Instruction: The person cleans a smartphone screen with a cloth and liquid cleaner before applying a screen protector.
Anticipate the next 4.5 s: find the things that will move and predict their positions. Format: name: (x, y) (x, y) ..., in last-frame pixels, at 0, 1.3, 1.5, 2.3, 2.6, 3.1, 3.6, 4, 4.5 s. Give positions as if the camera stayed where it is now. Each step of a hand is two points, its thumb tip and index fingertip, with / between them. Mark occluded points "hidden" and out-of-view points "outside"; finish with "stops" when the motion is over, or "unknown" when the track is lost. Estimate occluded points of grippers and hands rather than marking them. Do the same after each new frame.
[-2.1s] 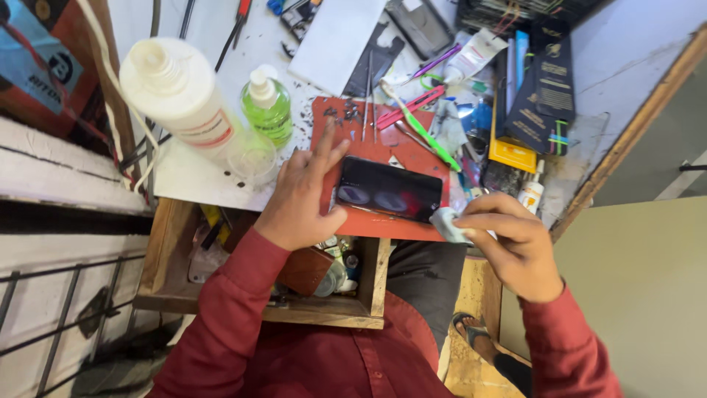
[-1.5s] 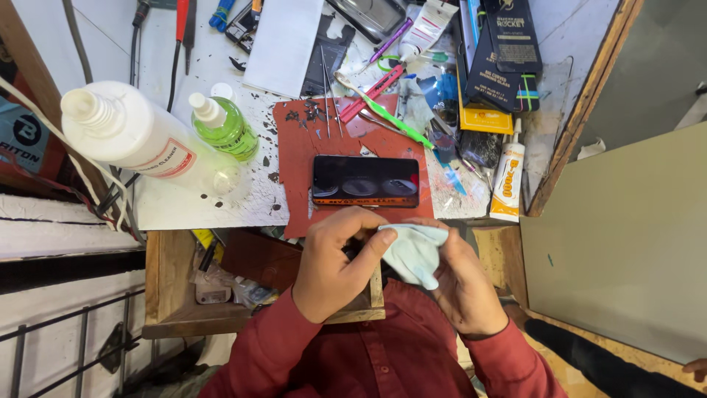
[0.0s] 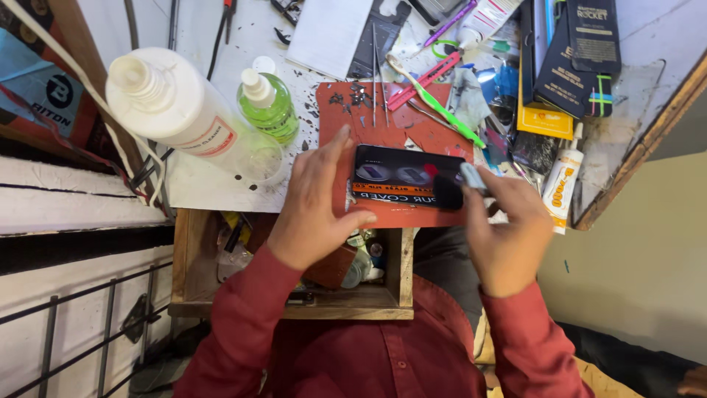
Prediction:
light blue cleaning cloth: (473, 178) (355, 147) (350, 166) (348, 188) (353, 194) (384, 194) (443, 199) (409, 195) (352, 198)
left hand: (373, 214)/(345, 128) (361, 200)/(317, 98) (359, 197)/(316, 98) (356, 202)/(329, 105) (354, 207)/(334, 110) (357, 209)/(340, 113) (361, 206)/(343, 113) (364, 203)/(337, 112) (371, 208)/(347, 117)
right hand: (471, 192)/(480, 172) (362, 152)/(355, 142) (362, 172)/(348, 159) (367, 204)/(342, 185) (373, 210)/(346, 192) (408, 203)/(381, 195) (467, 208)/(440, 202) (428, 204)/(404, 191) (372, 211)/(345, 189)

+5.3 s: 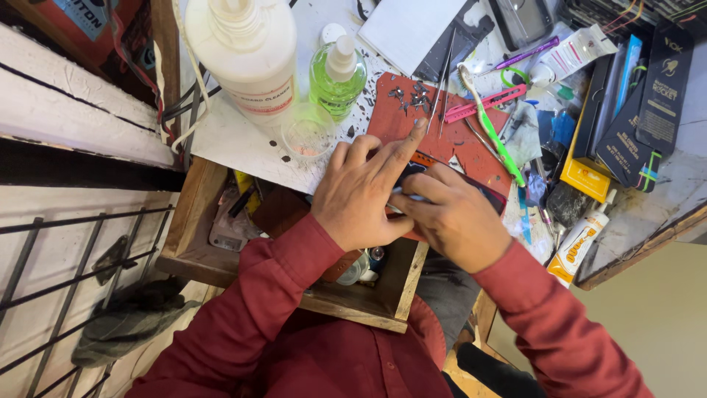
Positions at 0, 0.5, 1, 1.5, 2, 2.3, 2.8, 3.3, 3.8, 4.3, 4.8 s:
light blue cleaning cloth: (395, 201) (394, 194) (404, 202) (411, 175) (409, 172) (395, 200) (412, 216) (458, 240) (518, 287) (544, 277) (493, 269)
black smartphone: (449, 193) (450, 192) (447, 191) (442, 190) (442, 193) (442, 194) (442, 197) (439, 195) (447, 208) (448, 200) (447, 196)
left hand: (409, 218)/(420, 119) (407, 215)/(414, 113) (411, 216)/(414, 110) (413, 220)/(411, 110) (413, 221)/(410, 110) (405, 221)/(408, 111) (391, 219)/(406, 117) (401, 214)/(414, 118) (403, 221)/(418, 123) (406, 235)/(415, 132) (405, 238)/(404, 155)
right hand: (406, 234)/(392, 202) (407, 217)/(389, 190) (420, 224)/(401, 202) (429, 188)/(408, 172) (430, 181)/(407, 167) (413, 209)/(390, 193) (433, 229)/(408, 219) (481, 249)/(456, 242) (538, 295)/(524, 285) (564, 288)/(556, 273) (508, 271)/(506, 253)

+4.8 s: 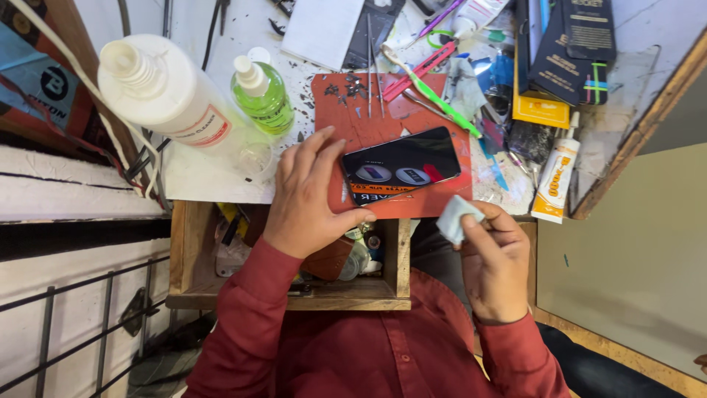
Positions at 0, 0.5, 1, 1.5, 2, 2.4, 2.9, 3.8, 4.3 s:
light blue cleaning cloth: (457, 219) (352, 193) (348, 147) (439, 120) (450, 159) (533, 240) (499, 270) (472, 269) (481, 279)
left hand: (369, 216)/(339, 140) (352, 205)/(335, 147) (351, 188)/(334, 138) (359, 199)/(336, 140) (360, 202)/(337, 143) (369, 209)/(337, 137) (463, 283)/(452, 286) (460, 247)/(461, 246) (457, 241)/(471, 223)
right hand: (471, 217)/(465, 200) (359, 205)/(351, 182) (354, 160)/(350, 139) (441, 127)/(443, 114) (453, 167)/(453, 154) (550, 238)/(544, 220) (516, 268)/(515, 253) (492, 271)/(488, 250) (504, 258)/(494, 262)

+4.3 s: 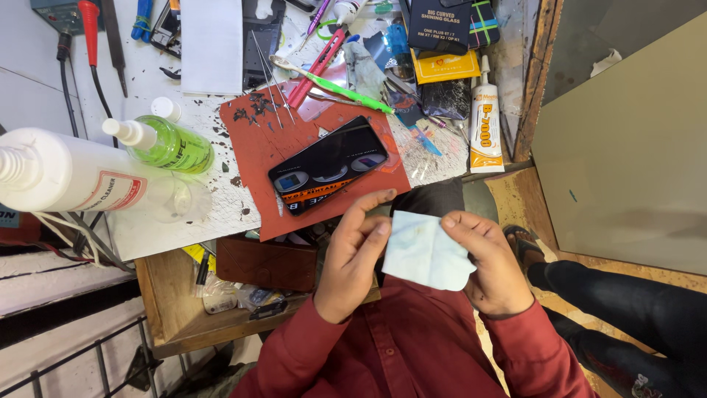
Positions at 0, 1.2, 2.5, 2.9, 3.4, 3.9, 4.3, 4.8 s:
light blue cleaning cloth: (426, 251) (418, 221) (424, 224) (450, 241) (422, 221) (414, 230) (402, 238) (407, 230)
left hand: (384, 222)/(395, 200) (402, 243)/(398, 208) (364, 234)/(366, 208) (371, 250)/(360, 239) (435, 232)/(430, 225) (394, 233)/(391, 199) (390, 253)/(374, 239) (343, 236)/(335, 258)
right hand: (450, 223)/(441, 230) (444, 235)/(445, 193) (470, 240)/(478, 207) (487, 248)/(488, 229) (451, 220)/(434, 215) (446, 226)/(445, 188) (412, 241)/(415, 226) (419, 215)/(405, 203)

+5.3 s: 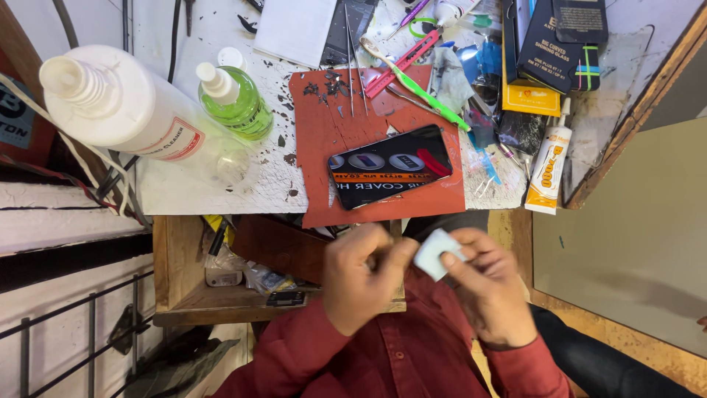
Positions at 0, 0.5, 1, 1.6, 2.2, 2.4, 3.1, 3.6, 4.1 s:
light blue cleaning cloth: (437, 253) (434, 145) (442, 161) (342, 152) (416, 132) (342, 155) (414, 145) (389, 147) (330, 179)
left hand: (413, 248)/(386, 251) (354, 206)/(295, 128) (352, 198)/(305, 132) (354, 203)/(302, 137) (351, 209)/(297, 138) (355, 207)/(299, 138) (350, 206)/(292, 127) (351, 209)/(280, 122) (348, 215)/(273, 119)
right hand: (447, 255)/(443, 235) (440, 153)/(435, 137) (451, 167)/(438, 151) (361, 178)/(344, 155) (425, 139)/(416, 123) (365, 174)/(349, 157) (416, 158)/(404, 139) (400, 159)/(389, 144) (350, 189)/(326, 177)

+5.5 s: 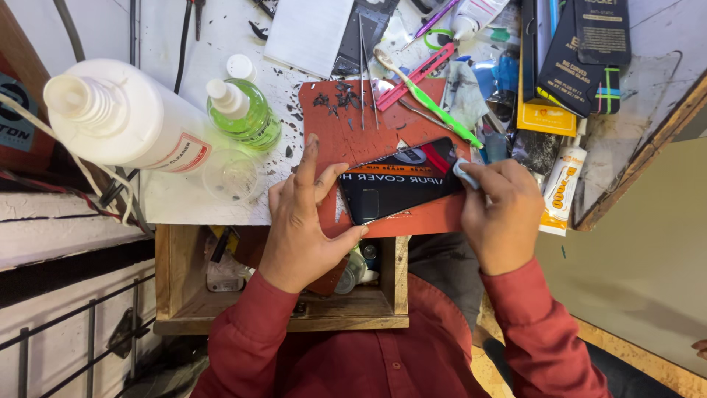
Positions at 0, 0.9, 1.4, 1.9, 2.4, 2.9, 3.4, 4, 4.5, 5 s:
light blue cleaning cloth: (465, 174) (418, 194) (459, 186) (370, 165) (342, 196) (348, 209) (415, 200) (444, 144) (361, 221) (408, 192)
left hand: (362, 230)/(308, 140) (359, 232)/(310, 144) (359, 227)/(322, 150) (361, 231)/(294, 139) (362, 235)/(291, 138) (358, 234)/(297, 137) (360, 231)/(298, 135) (363, 230)/(301, 131) (360, 229)/(306, 134) (360, 233)/(306, 138)
right hand: (469, 180)/(465, 166) (429, 210)/(415, 191) (465, 190)/(455, 178) (392, 177)/(374, 159) (362, 204)/(340, 195) (365, 220)/(342, 204) (430, 219)/(411, 200) (456, 154)/(441, 140) (383, 235)/(366, 213) (425, 202)/(404, 184)

